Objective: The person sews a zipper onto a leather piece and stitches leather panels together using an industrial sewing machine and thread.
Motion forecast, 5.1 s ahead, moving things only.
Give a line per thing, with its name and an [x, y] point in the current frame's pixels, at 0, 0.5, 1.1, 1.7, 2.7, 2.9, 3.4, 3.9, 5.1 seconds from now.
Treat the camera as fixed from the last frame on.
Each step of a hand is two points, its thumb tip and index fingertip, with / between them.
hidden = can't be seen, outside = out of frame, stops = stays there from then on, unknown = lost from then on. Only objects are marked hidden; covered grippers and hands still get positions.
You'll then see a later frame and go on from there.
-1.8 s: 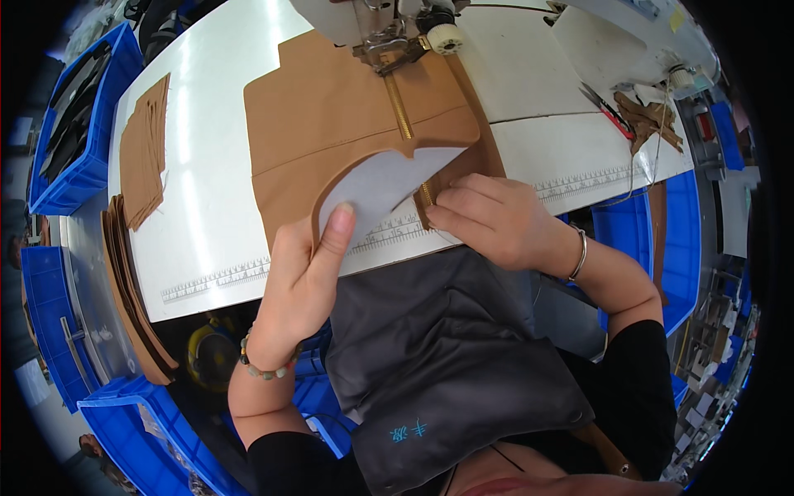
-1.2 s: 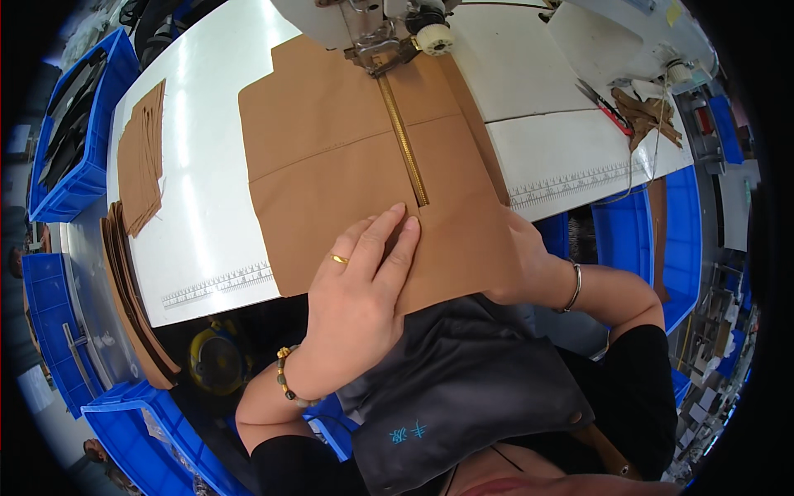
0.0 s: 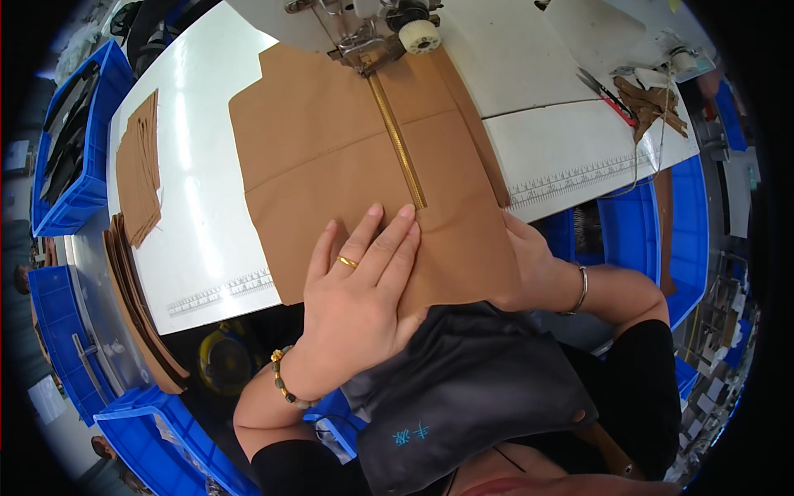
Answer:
brown leather panel with gold zipper: [375, 171] [367, 170] [373, 177] [368, 179] [358, 139] [358, 126] [355, 129] [347, 122] [340, 92]
left hand: [415, 290]/[409, 230] [423, 272]/[413, 230] [415, 236]/[380, 144] [415, 241]/[383, 144] [399, 178]/[364, 104] [403, 203]/[368, 134] [407, 215]/[387, 146] [415, 211]/[391, 146] [394, 155]/[372, 105]
right hand: [472, 271]/[448, 244] [455, 251]/[449, 227] [443, 239]/[425, 197] [427, 210]/[399, 134] [420, 175]/[399, 117] [419, 173]/[396, 118] [418, 172]/[399, 120] [424, 181]/[401, 131] [409, 145]/[384, 99]

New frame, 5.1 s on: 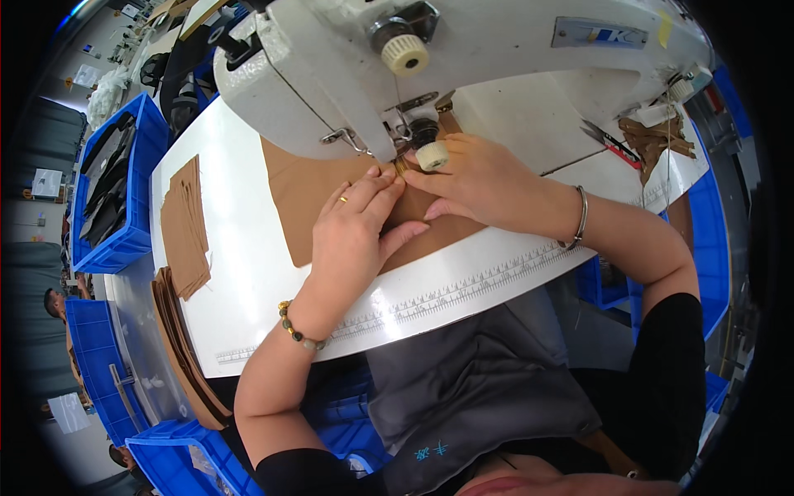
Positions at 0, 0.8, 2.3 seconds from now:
left hand: [420, 229]/[398, 184] [416, 220]/[396, 175] [412, 208]/[391, 171]
right hand: [433, 219]/[409, 178] [437, 150]/[424, 154] [428, 194]/[414, 162]

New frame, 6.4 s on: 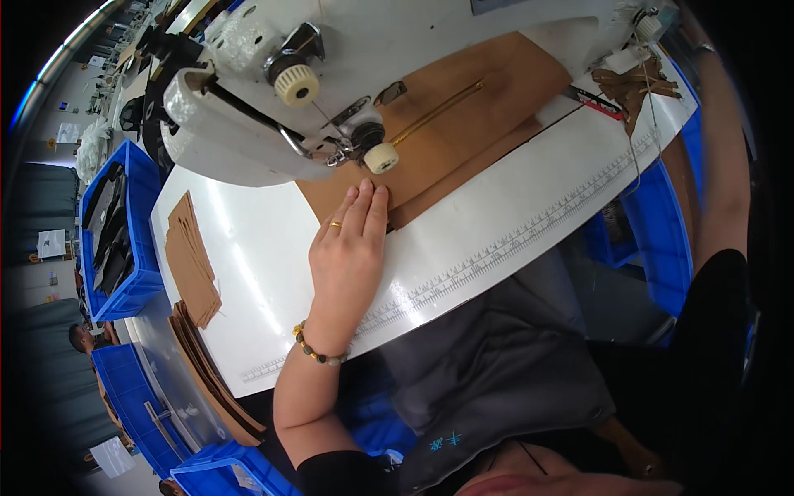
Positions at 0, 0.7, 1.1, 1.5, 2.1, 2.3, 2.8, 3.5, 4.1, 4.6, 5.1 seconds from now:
brown leather panel with gold zipper: [440, 124] [445, 111] [478, 126] [431, 148] [411, 143] [407, 150] [407, 148] [404, 145] [402, 161] [409, 139] [399, 139]
left hand: [371, 213]/[378, 189] [395, 169]/[398, 139] [412, 193]/[428, 145] [394, 218]/[398, 176] [344, 201]/[357, 182] [359, 220]/[358, 200] [349, 222]/[339, 195] [354, 192]/[355, 161] [369, 235]/[355, 198] [386, 210]/[374, 169] [387, 203]/[373, 165]

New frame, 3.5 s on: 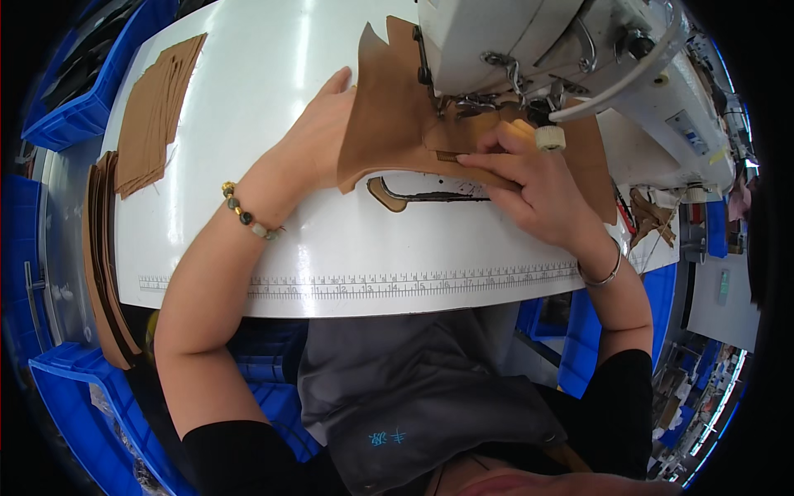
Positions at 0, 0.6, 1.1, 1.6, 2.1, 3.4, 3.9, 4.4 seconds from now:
brown leather panel with gold zipper: [478, 134] [477, 145] [489, 132] [483, 125] [481, 123] [477, 130] [494, 132] [521, 133]
left hand: [388, 141]/[413, 113] [399, 191]/[417, 146] [425, 177]/[440, 133] [432, 172]/[443, 129] [436, 170]/[445, 130] [442, 167]/[448, 130] [430, 176]/[438, 136] [420, 176]/[426, 140]
right hand: [485, 186]/[468, 158] [459, 210]/[453, 160] [475, 175]/[465, 135] [478, 166]/[465, 125] unknown

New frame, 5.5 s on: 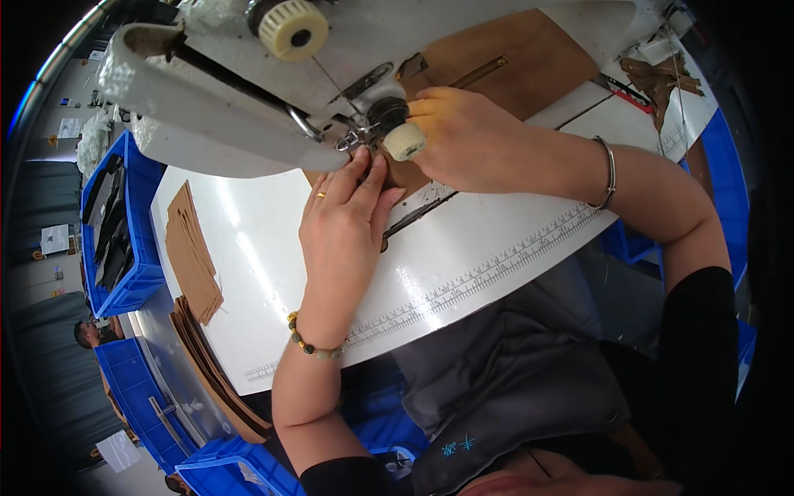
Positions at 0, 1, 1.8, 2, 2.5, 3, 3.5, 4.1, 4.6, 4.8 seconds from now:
brown leather panel with gold zipper: [459, 97] [492, 174] [479, 213] [481, 213] [477, 215] [470, 216] [479, 213] [458, 209] [459, 209] [476, 217]
left hand: [391, 187]/[379, 158] [387, 195]/[370, 164] [430, 232]/[386, 170] [429, 231]/[385, 168] [433, 234]/[386, 169] [411, 226]/[361, 172] [439, 353]/[443, 313] [446, 302]/[449, 287] [453, 304]/[456, 290] [457, 304]/[457, 279]
right hand: [420, 159]/[395, 146] [469, 191]/[467, 177] [430, 204]/[421, 149] [436, 208]/[412, 149] [442, 216]/[414, 158] [454, 246]/[416, 180] [510, 319]/[473, 293] [525, 308]/[483, 284] [528, 321]/[485, 280] [582, 226]/[538, 170]

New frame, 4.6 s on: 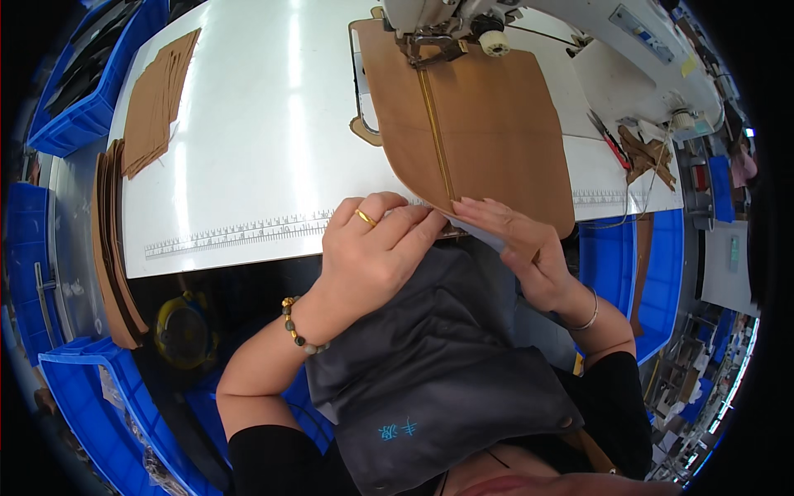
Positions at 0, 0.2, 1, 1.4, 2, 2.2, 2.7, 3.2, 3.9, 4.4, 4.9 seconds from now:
brown leather panel with gold zipper: [471, 139] [477, 157] [504, 141] [505, 142] [460, 165] [461, 159] [462, 157] [462, 155] [462, 128] [461, 120] [460, 109]
left hand: [420, 231]/[432, 214] [421, 233]/[435, 205] [447, 234]/[443, 217] [446, 240]/[436, 231] [395, 275]/[418, 246] [351, 221]/[376, 203] [421, 230]/[419, 160] [432, 233]/[423, 149] [418, 162]/[407, 90] [417, 169]/[408, 109] [415, 167]/[412, 113]
right hand: [503, 255]/[463, 215] [566, 193]/[538, 149] [536, 158]/[529, 137] [544, 153]/[537, 132] [451, 263]/[437, 217] [444, 267]/[433, 222] [448, 229]/[441, 160] [454, 236]/[443, 167] [435, 165]/[425, 103] [438, 162]/[433, 121] [438, 157]/[428, 115]

